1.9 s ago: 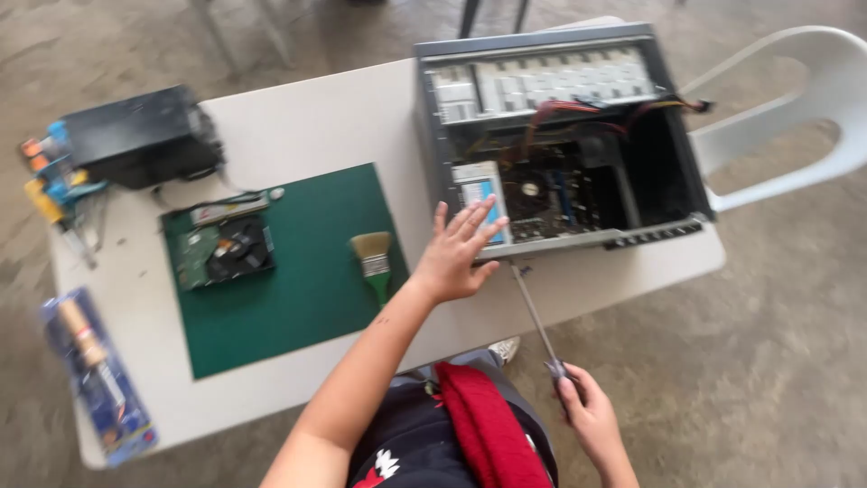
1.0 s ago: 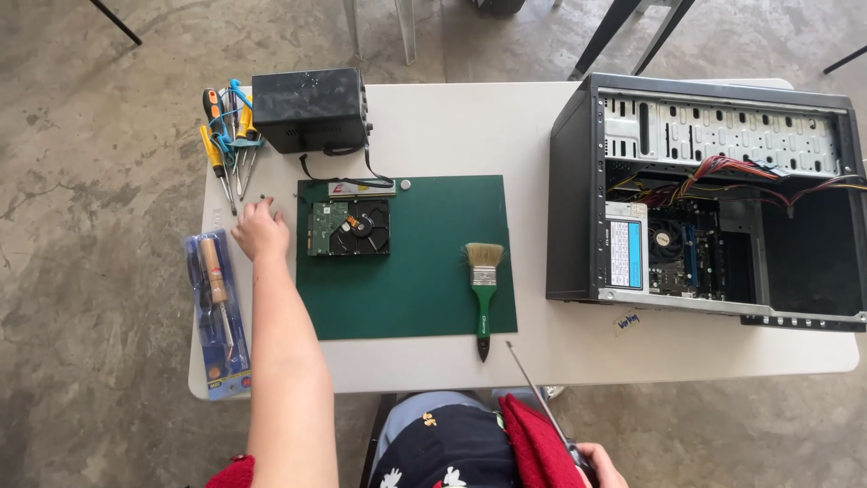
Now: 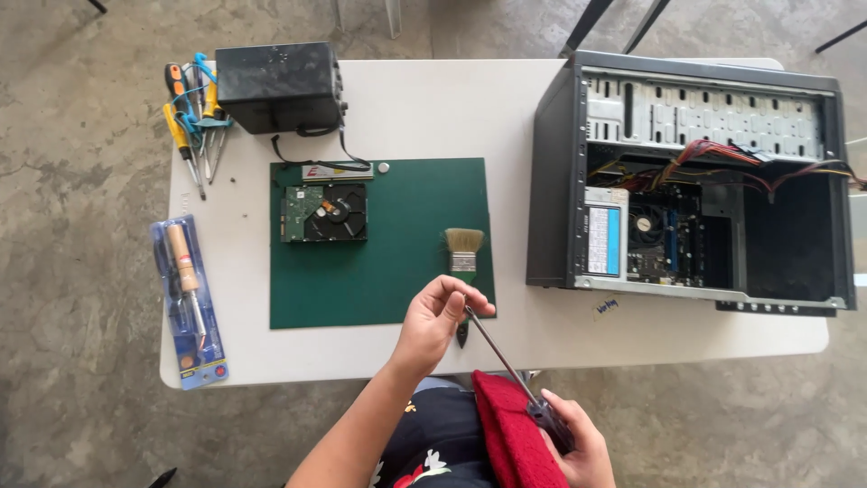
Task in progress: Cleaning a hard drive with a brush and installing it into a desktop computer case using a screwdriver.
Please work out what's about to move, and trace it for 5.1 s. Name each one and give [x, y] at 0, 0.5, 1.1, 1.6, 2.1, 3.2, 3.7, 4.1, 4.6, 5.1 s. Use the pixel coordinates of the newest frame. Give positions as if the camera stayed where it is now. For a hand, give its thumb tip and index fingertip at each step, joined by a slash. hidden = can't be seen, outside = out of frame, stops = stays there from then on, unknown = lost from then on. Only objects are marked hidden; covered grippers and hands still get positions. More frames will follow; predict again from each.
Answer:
long screwdriver with clear and black handle: [519, 380] [572, 397] [594, 390] [576, 358] [574, 354] [572, 355] [572, 356] [569, 358] [563, 366] [557, 368]
small screw: [465, 306] [554, 330] [572, 323] [565, 294] [566, 291] [566, 292] [565, 292] [566, 293] [572, 291] [574, 295]
left hand: [462, 295]/[475, 299] [547, 327]/[545, 326] [581, 302]/[583, 278] [587, 290]/[601, 251] [591, 291]/[599, 250] [588, 291]/[598, 253] [589, 292]/[601, 253] [588, 292]/[600, 253] [584, 291]/[602, 253] [572, 359]/[561, 355]
right hand: [539, 430]/[544, 394] [593, 446]/[604, 415] [607, 432]/[607, 411] [584, 394]/[586, 380] [581, 390]/[584, 376] [580, 391]/[583, 376] [580, 391]/[580, 378] [578, 392]/[576, 389] [575, 388]/[556, 399] [572, 398]/[562, 397]

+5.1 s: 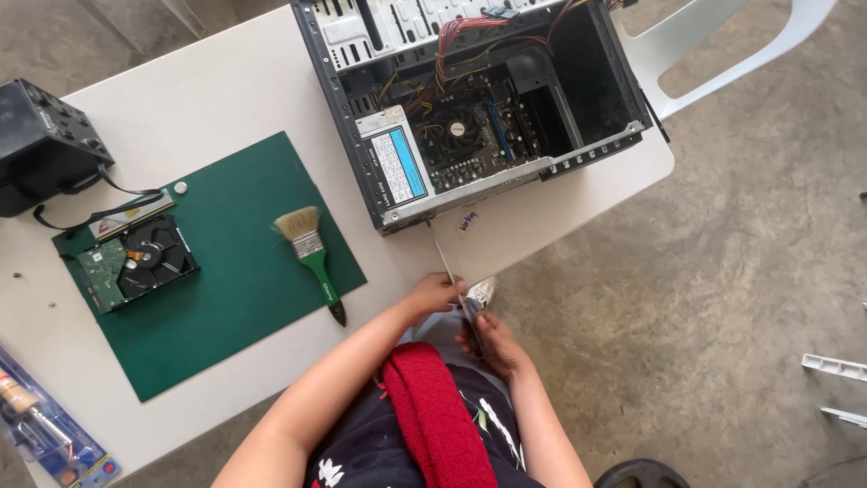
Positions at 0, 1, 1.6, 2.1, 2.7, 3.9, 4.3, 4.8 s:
long screwdriver with clear and black handle: [458, 294] [458, 285] [459, 285] [460, 288] [461, 274] [497, 288] [576, 243] [662, 55]
open black desktop computer case: [469, 84] [469, 84] [469, 84] [469, 84] [469, 84] [483, 86] [471, 72] [479, 113]
small screw: [429, 222] [432, 218] [434, 216] [433, 218] [429, 215] [436, 242] hidden hidden
left hand: [467, 280]/[463, 279] [479, 303]/[460, 309] [480, 300]/[459, 303] [470, 302]/[466, 297] [407, 128]/[379, 86] [426, 132]/[392, 116] [417, 140]/[385, 126] [413, 172]/[384, 146]
right hand: [476, 316]/[471, 318] [470, 334]/[486, 316] [470, 333]/[486, 320] [488, 317]/[484, 312] [470, 312]/[483, 297] [513, 316]/[519, 297] [609, 254]/[606, 234] [668, 119]/[662, 113]

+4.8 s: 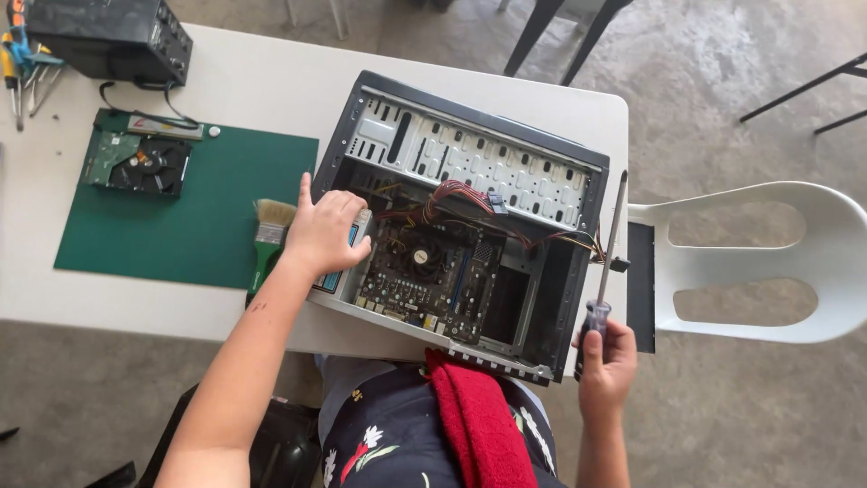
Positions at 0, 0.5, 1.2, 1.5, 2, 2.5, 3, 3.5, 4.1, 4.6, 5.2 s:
long screwdriver with clear and black handle: [604, 278] [489, 270] [95, 270] [63, 259] [51, 254] stops
hard drive: [138, 164] [138, 164] [138, 164] [138, 164] [138, 164] [153, 172] [157, 181] [189, 212] [191, 211] [193, 214] [183, 211]
paintbrush with green handle: [266, 251] [266, 251] [266, 251] [266, 251] [266, 251] [266, 251] [266, 251] [266, 251] [262, 248] [238, 209] [183, 207]
left hand: [369, 239]/[363, 206] [405, 267]/[405, 241] [105, 298]/[90, 300] [73, 285]/[57, 288] [94, 258]/[57, 243] [197, 214]/[185, 192] [214, 213]/[191, 201] [233, 249]/[223, 228] [152, 231]/[141, 206] [162, 239]/[151, 215] [165, 242]/[152, 212]
right hand: [592, 332]/[596, 325] [482, 338]/[487, 311] [330, 299]/[341, 260] [348, 286]/[358, 265] [381, 291]/[385, 274] [373, 283]/[379, 277] [345, 286]/[348, 280] [342, 282]/[342, 274] [270, 299]/[251, 283] [242, 214]/[247, 213] [186, 203]/[193, 212]

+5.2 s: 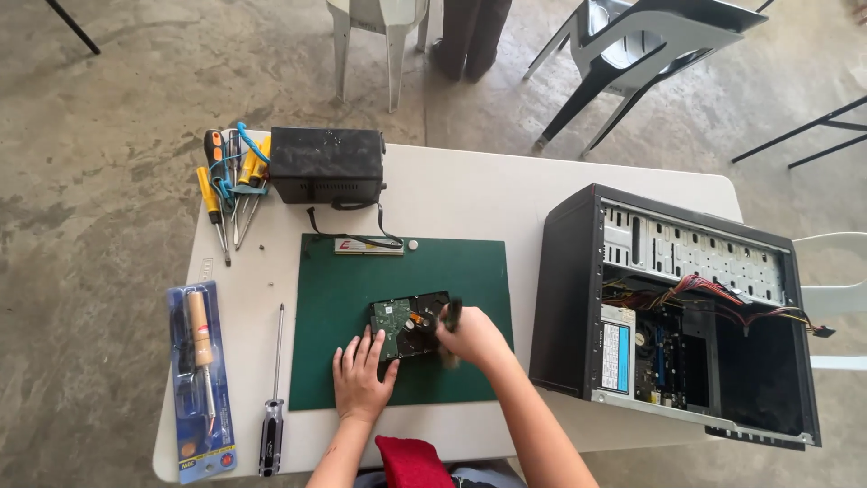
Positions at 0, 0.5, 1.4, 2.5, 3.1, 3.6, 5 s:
paintbrush with green handle: [451, 329] [444, 332] [439, 334] [421, 340] [425, 386] [470, 354] [457, 315]
left hand: [398, 359]/[382, 330] [397, 358]/[382, 329] [398, 361]/[382, 331] [396, 360]/[382, 330] [396, 361]/[381, 331] [379, 368]/[359, 341] [375, 375]/[354, 347]
right hand: [441, 323]/[447, 331] [436, 320]/[441, 326] [433, 351]/[427, 335] [417, 341]/[413, 323] [411, 387]/[406, 363] [456, 353]/[453, 332] [449, 324]/[450, 317]

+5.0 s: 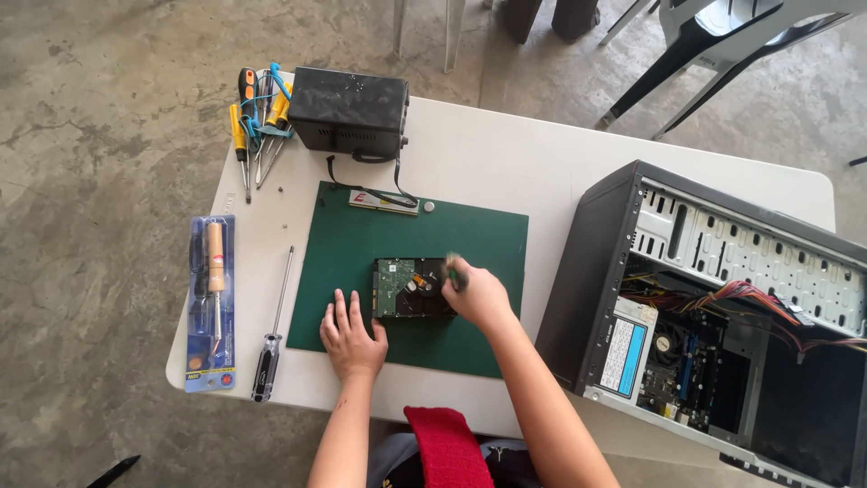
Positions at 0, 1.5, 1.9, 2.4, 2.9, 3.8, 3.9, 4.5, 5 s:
hard drive: [415, 287] [416, 293] [415, 293] [417, 293] [417, 291] [422, 289] [418, 297] [364, 349] [390, 327]
paintbrush with green handle: [457, 275] [430, 281] [443, 277] [439, 274] [452, 291] [478, 336] [435, 366] [482, 346] [381, 373]
left hand: [373, 323]/[355, 293] [373, 329]/[354, 297] [373, 328]/[354, 296] [375, 324]/[355, 294] [375, 323]/[356, 293] [392, 334]/[399, 269] [389, 338]/[396, 273] [321, 342]/[346, 333] [356, 317]/[360, 340]
right hand: [447, 283]/[451, 277] [445, 278]/[434, 271] [449, 278]/[442, 267] [451, 281]/[455, 264] [442, 293]/[447, 288] [465, 334]/[462, 307] [430, 360]/[422, 336] [470, 338]/[480, 317] [368, 379]/[361, 351]

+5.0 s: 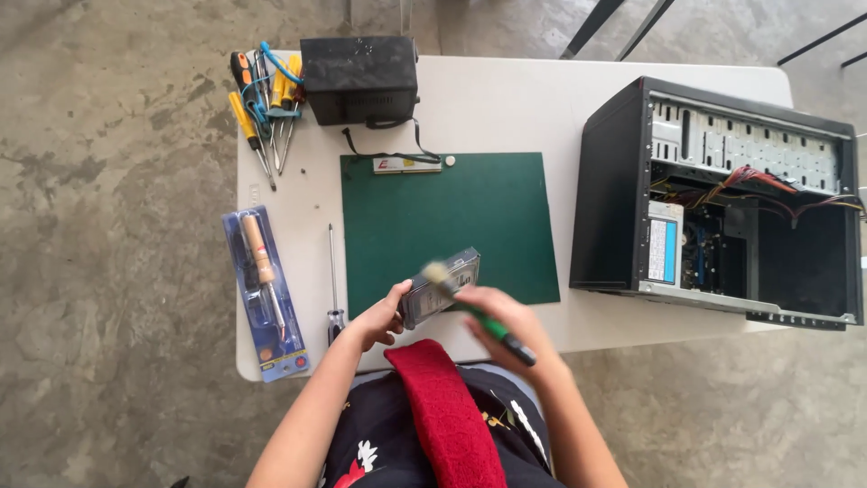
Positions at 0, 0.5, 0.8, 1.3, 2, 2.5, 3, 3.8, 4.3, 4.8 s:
hard drive: [440, 287] [450, 284] [460, 286] [436, 284] [432, 273] [419, 275] [416, 272] [435, 254] [424, 273] [421, 297]
paintbrush with green handle: [478, 314] [504, 301] [498, 328] [496, 310] [472, 332] [512, 291] [543, 281] [530, 298] [491, 314] [477, 301]
left hand: [410, 284]/[411, 307] [413, 268]/[429, 272] [430, 279]/[442, 283] [395, 264]/[400, 265] [415, 279]/[403, 270] [403, 274]/[391, 280] [391, 278]/[389, 286] [434, 272]/[436, 240] [414, 289]/[415, 266] [379, 314]/[413, 283]
right hand: [468, 323]/[455, 301] [495, 304]/[486, 290] [493, 326]/[482, 313] [480, 316]/[471, 313] [474, 327]/[466, 324] [500, 296]/[494, 292] [528, 282]/[524, 275] [518, 300]/[513, 294] [482, 309]/[480, 292] [471, 297]/[469, 291]

